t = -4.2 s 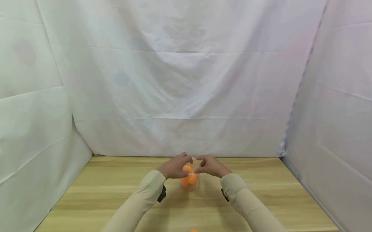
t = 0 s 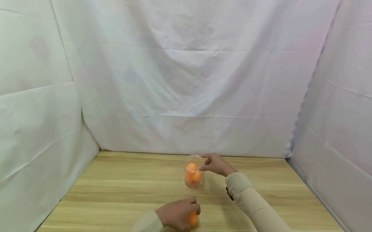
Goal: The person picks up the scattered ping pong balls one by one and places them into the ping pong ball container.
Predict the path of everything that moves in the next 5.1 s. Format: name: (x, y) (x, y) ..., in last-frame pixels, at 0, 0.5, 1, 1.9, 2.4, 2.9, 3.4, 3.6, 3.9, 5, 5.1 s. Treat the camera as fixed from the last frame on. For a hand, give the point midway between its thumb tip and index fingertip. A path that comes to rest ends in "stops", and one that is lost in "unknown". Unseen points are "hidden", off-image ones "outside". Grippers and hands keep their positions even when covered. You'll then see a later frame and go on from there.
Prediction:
orange ping pong ball: (192, 219) (187, 206) (185, 199) (181, 186) (183, 180) (184, 173) (188, 165) (190, 162) (193, 160) stops
left hand: (195, 224) (189, 211) (187, 203) (183, 189) (184, 184) (186, 176) (191, 168) (193, 165) (196, 163) stops

